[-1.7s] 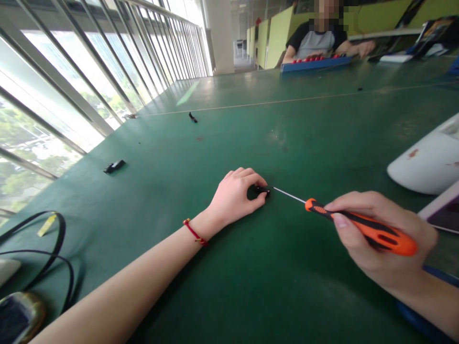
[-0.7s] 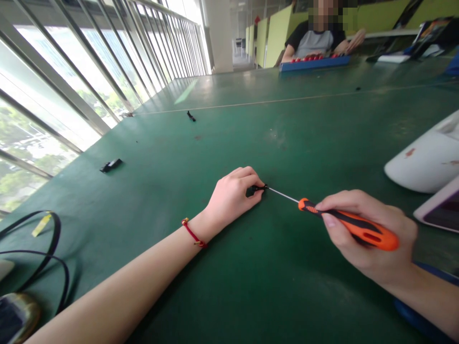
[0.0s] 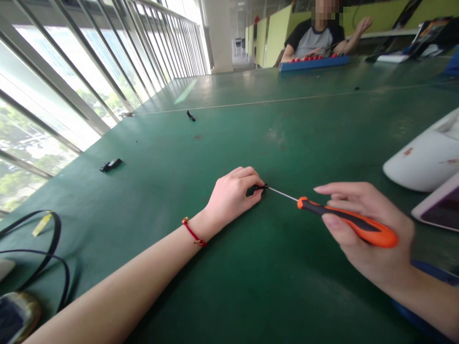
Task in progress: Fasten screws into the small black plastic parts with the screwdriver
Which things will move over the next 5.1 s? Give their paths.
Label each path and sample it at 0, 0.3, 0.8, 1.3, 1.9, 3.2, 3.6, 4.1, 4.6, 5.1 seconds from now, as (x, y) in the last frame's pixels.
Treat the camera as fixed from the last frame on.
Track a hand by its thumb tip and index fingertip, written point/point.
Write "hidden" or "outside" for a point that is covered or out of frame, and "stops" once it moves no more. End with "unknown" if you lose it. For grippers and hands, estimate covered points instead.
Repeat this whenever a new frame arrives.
orange and black screwdriver: (335, 216) (334, 219) (335, 205) (331, 216) (330, 220) (315, 197) (301, 204) (299, 211) (305, 203) (302, 206)
long black plastic part: (256, 189) (257, 189) (257, 188) (255, 189) (255, 189) (260, 185) (261, 189) (261, 189) (262, 187) (131, 183)
small black plastic piece: hidden hidden hidden hidden hidden (261, 178) (276, 211) (276, 216) (267, 191) hidden
left hand: (259, 190)/(263, 190) (259, 189)/(264, 190) (258, 189)/(262, 190) (257, 190)/(262, 190) (257, 190)/(262, 190) (260, 182)/(262, 179) (276, 219)/(278, 213) (276, 221)/(275, 217) (261, 195)/(262, 196) (144, 186)/(137, 184)
right hand: (317, 216)/(323, 189) (317, 219)/(323, 192) (322, 213)/(332, 185) (315, 217)/(321, 192) (310, 221)/(312, 203) (300, 206)/(295, 199) (289, 223)/(285, 209) (287, 221)/(284, 215) (297, 213)/(288, 205) (296, 217)/(288, 212)

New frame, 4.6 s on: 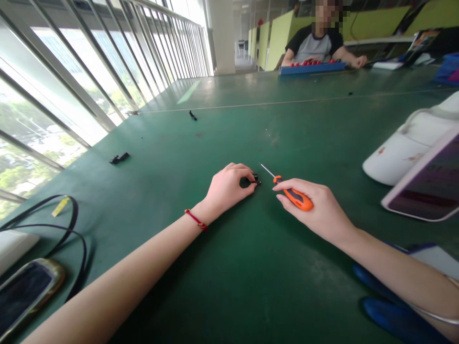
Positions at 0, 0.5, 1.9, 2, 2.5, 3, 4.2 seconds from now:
orange and black screwdriver: (288, 191) (285, 193) (285, 193) (285, 194) (285, 194) (285, 194) (327, 203)
long black plastic part: (253, 179) (139, 174) (131, 181) (131, 181) (131, 180) (132, 179) (261, 244)
left hand: (253, 185)/(254, 187) (150, 176)/(143, 175) (129, 184)/(125, 182) (129, 184)/(125, 182) (129, 182)/(125, 181) (133, 183)/(128, 179) (266, 243)/(273, 231)
right hand: (282, 199)/(275, 193) (280, 202)/(274, 199) (280, 204)/(274, 200) (280, 205)/(274, 201) (279, 205)/(273, 200) (279, 205)/(273, 200) (326, 177)/(336, 202)

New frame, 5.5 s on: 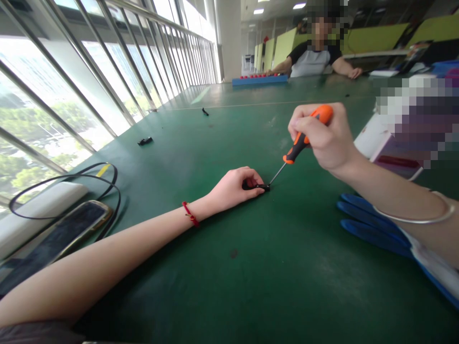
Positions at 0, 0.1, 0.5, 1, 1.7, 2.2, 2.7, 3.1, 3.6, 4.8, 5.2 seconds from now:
orange and black screwdriver: (301, 144) (300, 143) (292, 139) (287, 128) (290, 128) (287, 127) (284, 125) (282, 128) (291, 124) (295, 129) (292, 127)
long black plastic part: (257, 186) (257, 186) (257, 185) (259, 175) stops
left hand: (263, 191)/(262, 189) (264, 191)/(263, 188) (263, 187)/(263, 188) (261, 178)/(264, 177) (261, 176)/(264, 176) stops
right hand: (290, 124)/(303, 143) (290, 124)/(300, 139) (285, 116)/(291, 131) (282, 117)/(277, 113) (286, 125)/(283, 112) unknown

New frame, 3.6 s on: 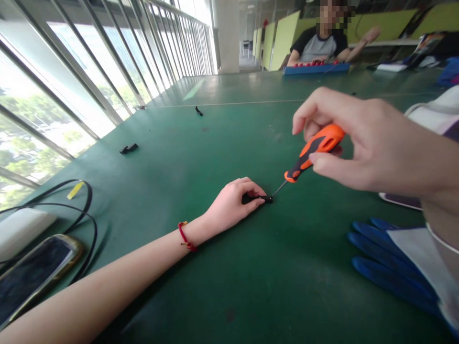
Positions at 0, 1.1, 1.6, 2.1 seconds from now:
right hand: (298, 162)/(297, 140) (299, 152)/(300, 154) (298, 159)/(301, 150) (303, 161)/(297, 142)

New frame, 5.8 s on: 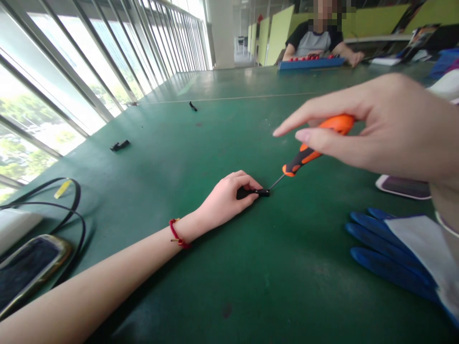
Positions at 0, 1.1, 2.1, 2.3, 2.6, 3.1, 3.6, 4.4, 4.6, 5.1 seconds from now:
orange and black screwdriver: hidden (310, 153) (302, 144) (301, 143) (302, 143) (303, 146) (304, 147) (307, 148) (305, 146) (313, 141)
long black plastic part: (255, 192) (254, 193) (254, 192) (255, 192) (254, 192) (254, 192) (255, 192) (254, 192) (254, 192) (254, 210)
left hand: (256, 196)/(262, 194) (255, 196)/(262, 193) (253, 195)/(263, 192) (254, 195)/(263, 193) (255, 195)/(263, 193) (254, 195)/(264, 192) (252, 196)/(263, 192) (254, 194)/(258, 193) (255, 194)/(258, 193) (261, 208)/(260, 208)

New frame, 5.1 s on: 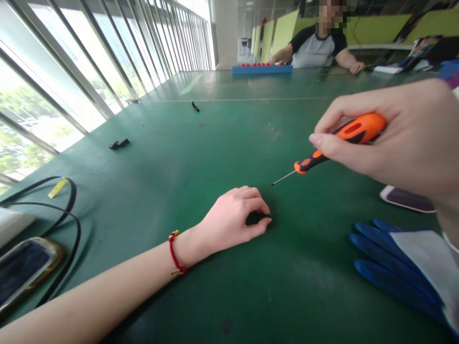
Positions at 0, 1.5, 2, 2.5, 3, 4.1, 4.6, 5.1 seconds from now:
orange and black screwdriver: (326, 151) hidden (301, 148) (305, 143) hidden (300, 144) stops
long black plastic part: (258, 218) (260, 188) (260, 189) (260, 188) stops
left hand: (265, 215)/(264, 216) (264, 193)/(266, 192) (267, 192)/(269, 190) (267, 191)/(269, 191) (264, 192)/(267, 190) (260, 189)/(266, 187) stops

